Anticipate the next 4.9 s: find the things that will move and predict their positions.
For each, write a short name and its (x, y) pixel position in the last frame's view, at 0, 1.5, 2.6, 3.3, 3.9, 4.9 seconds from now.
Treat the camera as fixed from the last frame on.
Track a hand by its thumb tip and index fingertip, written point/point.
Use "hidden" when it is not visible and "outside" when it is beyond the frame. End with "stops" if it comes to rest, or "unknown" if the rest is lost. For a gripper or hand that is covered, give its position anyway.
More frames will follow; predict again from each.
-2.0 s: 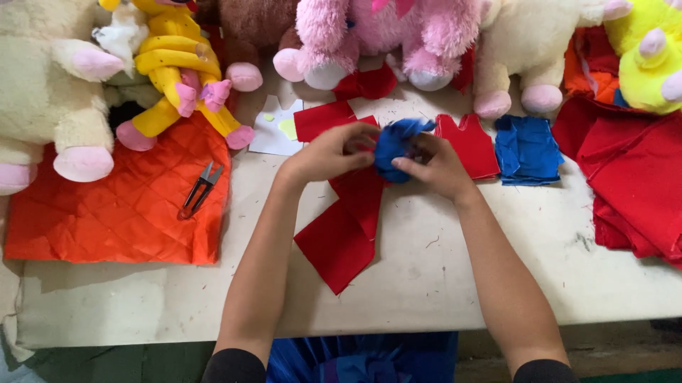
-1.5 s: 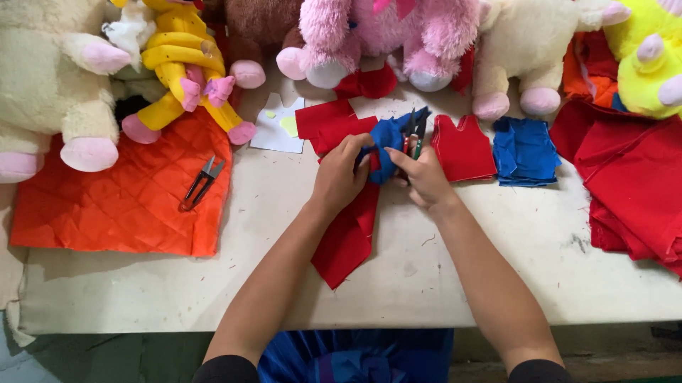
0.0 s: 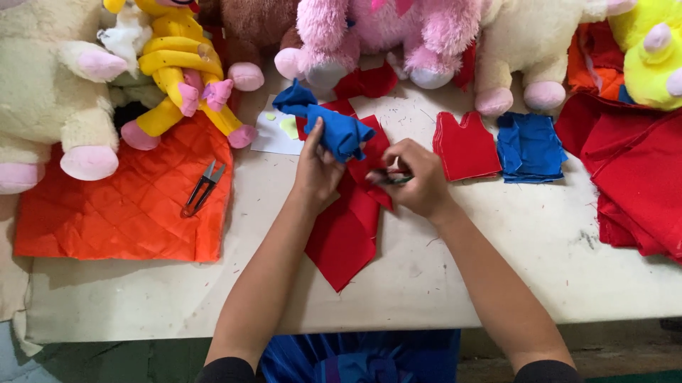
long blue fabric strip: (336, 130) (334, 135) (350, 159) (357, 154) (375, 150) (399, 131)
green-handled thread snips: (390, 178) (373, 197) (371, 184) (402, 144) (419, 134) (460, 115)
left hand: (318, 117)/(334, 117) (310, 115)/(339, 112) (330, 129)/(358, 117) (337, 130)/(353, 118) (335, 130)/(345, 110) (316, 121)/(329, 122)
right hand: (368, 174)/(383, 163) (371, 181)/(357, 162) (373, 176)/(376, 184) (382, 171)/(398, 150) (404, 144)/(404, 144) (453, 127)/(448, 119)

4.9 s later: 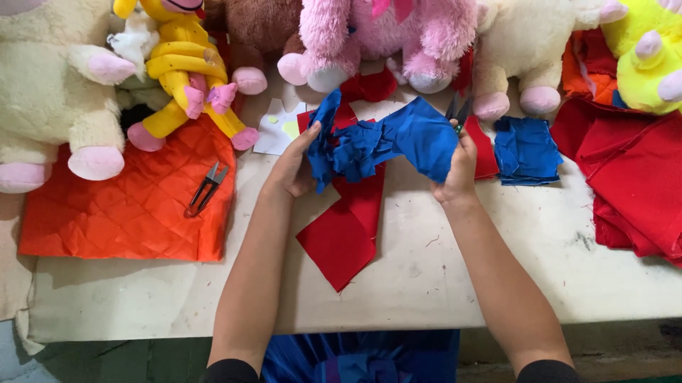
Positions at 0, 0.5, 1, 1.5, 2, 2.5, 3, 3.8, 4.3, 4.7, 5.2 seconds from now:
long blue fabric strip: (400, 133) (387, 148) (384, 149) (357, 147) (360, 140) (366, 136) (369, 139) (376, 141) (351, 100) (373, 105) (337, 77)
green-handled thread snips: (458, 117) (431, 130) (445, 150) (381, 177) (339, 201) (308, 239) (347, 248) (410, 108) (410, 163) stops
large folded red fabric piece: (352, 213) (352, 213) (352, 213) (352, 213) (333, 232) (322, 206) (308, 227) (325, 209) stops
small red fabric piece: hidden hidden hidden (379, 211) (400, 179) (363, 187) (361, 198) (413, 213) stops
bunch of blue and red fabric scraps: (354, 152) (345, 163) (345, 161) (347, 158) (344, 148) (351, 130) (353, 131) (361, 133) (356, 105) (376, 154) (365, 142)
small blue fabric scrap: hidden hidden hidden hidden hidden (308, 217) (309, 265) stops
left hand: (318, 122)/(330, 123) (304, 162)/(295, 127) (316, 150)/(294, 165) (316, 147)/(314, 155) (318, 121)/(320, 132) (336, 103)/(338, 113) (342, 110)/(338, 120) (346, 110)/(349, 121) (320, 82)/(333, 76) (368, 106)/(381, 101) (324, 70)/(335, 64)
right hand: (452, 129)/(447, 121) (423, 140)/(421, 141) (447, 176)/(441, 159) (374, 191)/(375, 177) (359, 204)/(360, 194) (328, 227)/(322, 223) (371, 238)/(345, 222) (404, 130)/(411, 126) (405, 163)/(410, 140) (378, 129)/(389, 86) (387, 111)/(396, 72)

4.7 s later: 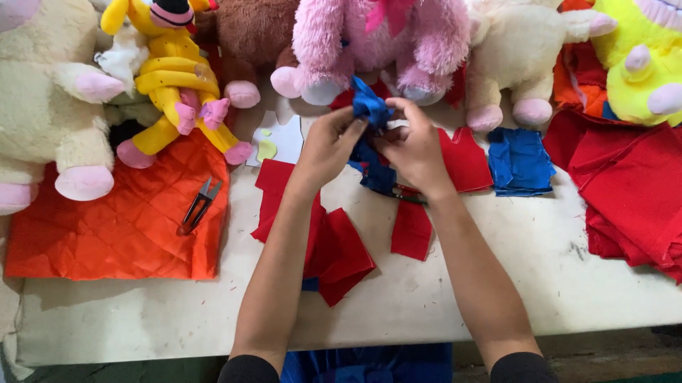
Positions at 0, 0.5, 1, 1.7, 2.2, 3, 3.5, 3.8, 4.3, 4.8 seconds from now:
long blue fabric strip: (369, 119) (333, 96) (338, 97) (333, 97) (437, 91) (380, 157) (345, 182) (374, 182) (411, 192) (404, 179)
bunch of blue and red fabric scraps: (373, 170) (362, 162) stops
left hand: (364, 121)/(377, 116) (320, 89)/(330, 83) (316, 84)/(320, 100) (342, 105)/(341, 85) (366, 111)/(355, 118) (308, 180)/(292, 187) (280, 191)/(299, 207) (366, 189)/(364, 96) (376, 147)/(375, 111) (349, 127)/(337, 119)
right hand: (374, 142)/(384, 100) (383, 127)/(392, 88) (378, 126)/(387, 123) (376, 141)/(370, 124) (491, 81)/(498, 70) (486, 75)/(493, 79) (414, 118)/(410, 93) (404, 151)/(392, 133) (448, 152)/(447, 134) (426, 140)/(424, 113)

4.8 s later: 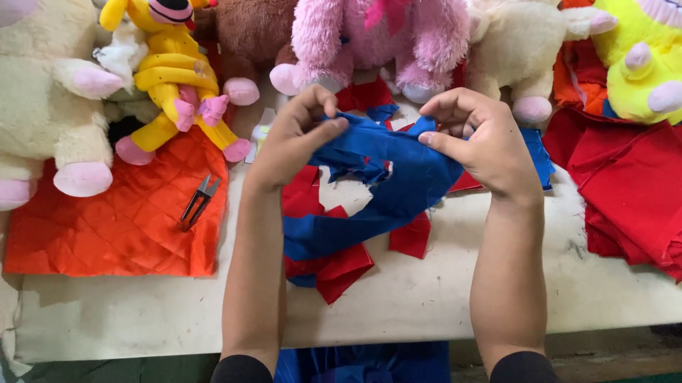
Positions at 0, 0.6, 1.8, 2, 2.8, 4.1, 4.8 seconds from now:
long blue fabric strip: (400, 176) (404, 199) (393, 181) (382, 162) (361, 149) (382, 165) (383, 165)
left hand: (344, 124)/(332, 116) (403, 200)/(393, 180) (389, 156)/(387, 131) (372, 124)/(380, 125) (350, 105)/(352, 85) (356, 148)/(379, 159) (381, 155)/(387, 136)
right hand: (422, 137)/(419, 109) (401, 171)/(397, 142) (413, 158)/(392, 112) (441, 108)/(416, 70) (378, 136)/(367, 113) (402, 138)/(408, 151) (433, 137)/(413, 132)

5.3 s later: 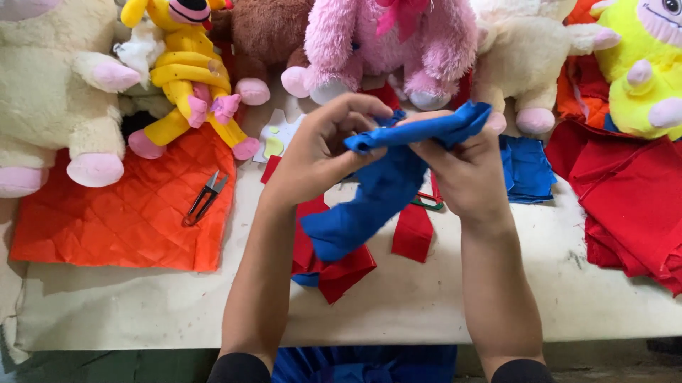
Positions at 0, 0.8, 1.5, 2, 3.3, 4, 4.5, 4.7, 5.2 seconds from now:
long blue fabric strip: (392, 165) (434, 122) (402, 160) (333, 101) (402, 145) (408, 171) (386, 138) (385, 136) (390, 125)
left hand: (383, 151)/(388, 119) (416, 219)/(440, 191) (386, 170)/(408, 134) (300, 103)/(290, 63) (395, 141)/(400, 141) (356, 144)/(353, 164) (339, 112)/(363, 137) (348, 126)/(381, 112) (354, 116)/(391, 104)
right hand: (410, 132)/(400, 123) (452, 107)/(451, 92) (429, 147)/(394, 151) (385, 134)/(386, 146) (469, 102)/(443, 82) (477, 130)/(396, 146) (462, 132)/(456, 104) (405, 155)/(431, 118) (420, 128)/(438, 112)

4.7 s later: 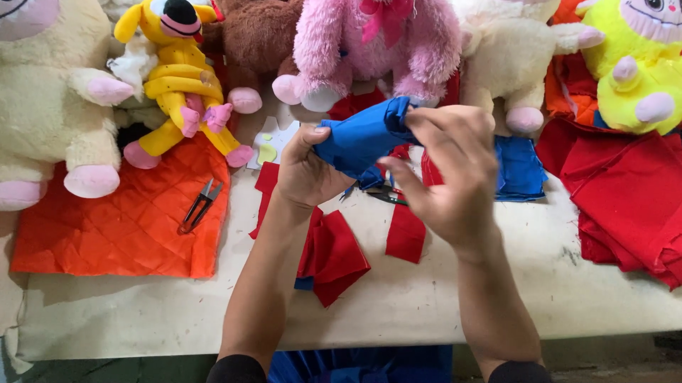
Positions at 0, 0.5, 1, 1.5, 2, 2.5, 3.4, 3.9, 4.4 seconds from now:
long blue fabric strip: (364, 138) (368, 128) (362, 131) (369, 161) (374, 167) (390, 159) (393, 147) (396, 146) (370, 178)
left hand: (329, 130)/(363, 116) (335, 120)/(372, 108) (326, 111)/(359, 109) (341, 128)/(381, 128) (357, 135)/(378, 139) (363, 143)/(376, 151) (381, 138)/(370, 106) (378, 129)/(375, 98) (371, 167)/(371, 129)
right hand: (380, 156)/(404, 120) (394, 130)/(411, 114) (395, 143)/(399, 131) (410, 132)/(388, 139) (411, 154)/(396, 162) (431, 127)/(415, 143) (430, 120)/(413, 132) (424, 127)/(419, 131) (381, 157)/(380, 167)

